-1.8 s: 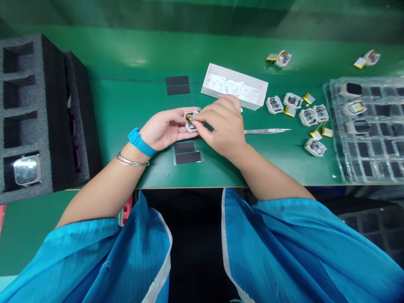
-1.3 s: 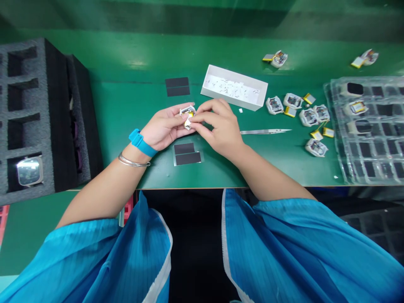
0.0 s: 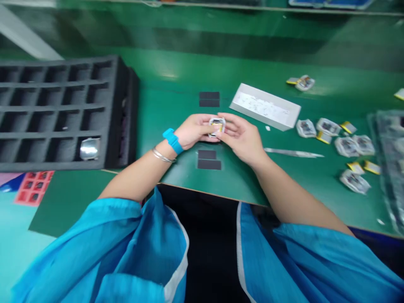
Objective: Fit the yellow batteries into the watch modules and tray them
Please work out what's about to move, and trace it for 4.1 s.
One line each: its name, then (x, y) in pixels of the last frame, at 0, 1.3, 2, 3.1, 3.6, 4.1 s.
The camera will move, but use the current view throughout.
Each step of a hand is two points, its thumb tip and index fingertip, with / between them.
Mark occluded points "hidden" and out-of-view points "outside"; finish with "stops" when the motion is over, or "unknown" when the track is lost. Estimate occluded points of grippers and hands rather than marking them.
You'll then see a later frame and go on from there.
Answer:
white watch module with yellow battery: (217, 127) (143, 114) (211, 130) (213, 133) (212, 134) (214, 129)
metal tweezers: (294, 153) (294, 153) (282, 148) (246, 124) (239, 127) (246, 130)
left hand: (229, 126)/(228, 122) (155, 128)/(140, 91) (214, 132)/(221, 121) (214, 137)/(217, 132) (214, 137)/(215, 135) (219, 135)/(216, 120)
right hand: (214, 136)/(216, 115) (247, 119)/(240, 118) (303, 158)/(291, 156) (223, 128)/(218, 128) (217, 130)/(211, 134) (240, 124)/(239, 125)

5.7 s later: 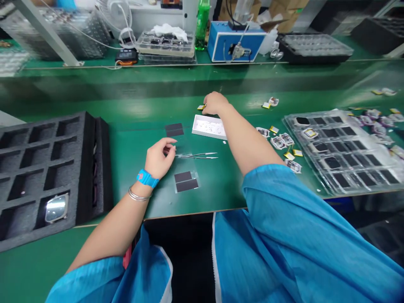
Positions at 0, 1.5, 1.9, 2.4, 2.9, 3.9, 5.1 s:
white watch module with yellow battery: (205, 107) (181, 156) (179, 156) (186, 153) (188, 151) (181, 156) (183, 158)
left hand: (173, 147)/(176, 143) (188, 169)/(183, 146) (189, 167)/(183, 145) (189, 169)/(182, 144) (187, 157)/(180, 141) (189, 163)/(183, 145) (186, 163)/(183, 146)
right hand: (201, 113)/(203, 104) (186, 161)/(186, 159) (186, 161)/(187, 160) (184, 158)/(184, 159) (201, 135)/(203, 140) (191, 153)/(191, 156) (193, 154)/(192, 141)

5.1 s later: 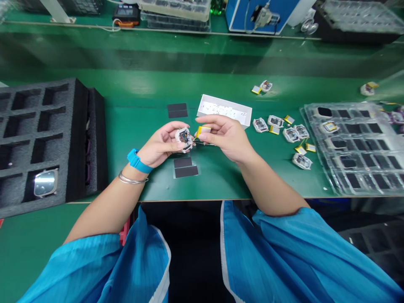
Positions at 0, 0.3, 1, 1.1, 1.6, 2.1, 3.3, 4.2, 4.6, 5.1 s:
white watch module with yellow battery: (185, 139) (189, 144) (188, 145) (187, 147) (177, 146) (179, 149) (180, 149) (180, 149) (181, 146) (184, 147)
left hand: (188, 146)/(186, 128) (192, 150)/(191, 133) (197, 147)/(192, 138) (197, 146)/(191, 139) (184, 144)/(182, 141) (185, 146)/(184, 142) (186, 145)/(184, 141) (186, 145)/(184, 141) (188, 146)/(184, 140) (191, 151)/(191, 140)
right hand: (197, 137)/(197, 123) (195, 138)/(194, 127) (188, 137)/(186, 129) (187, 137)/(186, 127) (193, 159)/(190, 159) (190, 159)/(191, 159) (183, 147)/(193, 138) (185, 150)/(191, 141) (185, 148)/(193, 134) (191, 136)/(193, 139)

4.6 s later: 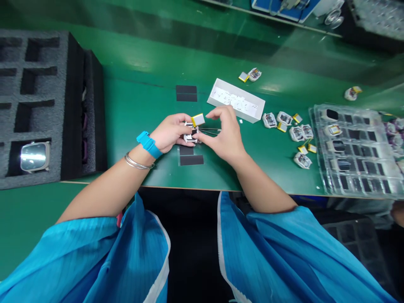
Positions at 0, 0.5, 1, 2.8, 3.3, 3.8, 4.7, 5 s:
white watch module with yellow battery: (191, 132) (194, 133) (194, 128) (39, 114) stops
white watch module with yellow battery: (254, 75) (254, 75) (254, 75) (233, 74) (215, 93) (204, 115) (203, 113) (204, 111)
left hand: (196, 132)/(193, 125) (199, 138)/(200, 126) (194, 125)/(199, 119) (57, 115)/(43, 108) (202, 127)/(193, 87) (204, 122)/(206, 105) (205, 135)/(201, 105) (207, 133)/(202, 101)
right hand: (193, 134)/(203, 121) (202, 122)/(203, 125) (195, 128)/(190, 135) (231, 71)/(238, 60) (212, 102)/(224, 71) (198, 125)/(199, 110) (204, 121)/(199, 124) (206, 121)/(202, 125)

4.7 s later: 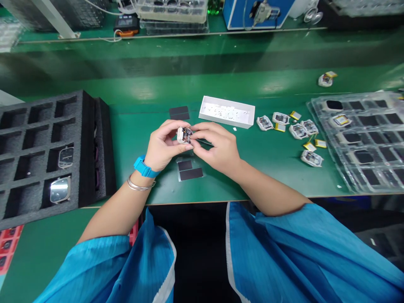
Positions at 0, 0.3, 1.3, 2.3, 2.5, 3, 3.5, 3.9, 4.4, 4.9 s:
white watch module with yellow battery: (185, 136) (186, 134) (188, 137) (182, 137) (191, 147) (191, 147) (182, 144) (175, 152) (175, 154) (179, 147)
left hand: (195, 152)/(188, 126) (195, 150)/(188, 122) (194, 150)/(187, 126) (188, 142)/(186, 125) (194, 150)/(194, 135) (195, 147)/(197, 136) (187, 138)/(189, 134) (185, 146)/(188, 144) (185, 146)/(189, 144) (187, 141)/(187, 138)
right hand: (193, 139)/(189, 142) (195, 138)/(192, 143) (197, 135)/(197, 138) (201, 135)/(199, 122) (197, 140)/(197, 131) (192, 137)/(193, 131) (192, 130)/(193, 125) (192, 162)/(189, 163) (192, 161)/(191, 164) (187, 143)/(195, 142)

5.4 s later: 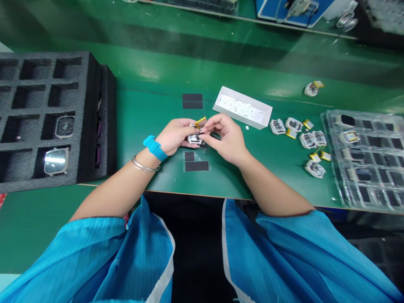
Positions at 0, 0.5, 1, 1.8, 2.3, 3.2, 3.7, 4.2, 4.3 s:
white watch module with yellow battery: (195, 137) (195, 138) (194, 137) (200, 137) (197, 136) (202, 129) (149, 114) (59, 92) (61, 91)
white watch module with yellow battery: (312, 89) (312, 89) (312, 89) (312, 89) (312, 89) (312, 89) (290, 88) (283, 88) (286, 87)
left hand: (202, 130)/(203, 129) (200, 131)/(203, 130) (199, 131)/(203, 129) (203, 137)/(208, 131) (199, 132)/(207, 126) (212, 135)/(209, 123) (159, 129)/(153, 97) (89, 99)/(63, 88) (86, 95)/(68, 92)
right hand: (199, 136)/(206, 127) (199, 138)/(205, 131) (201, 138)/(202, 136) (205, 124)/(207, 126) (201, 130)/(198, 133) (198, 138)/(199, 117) (262, 77)/(271, 71) (276, 93)/(284, 86) (280, 90)/(286, 81)

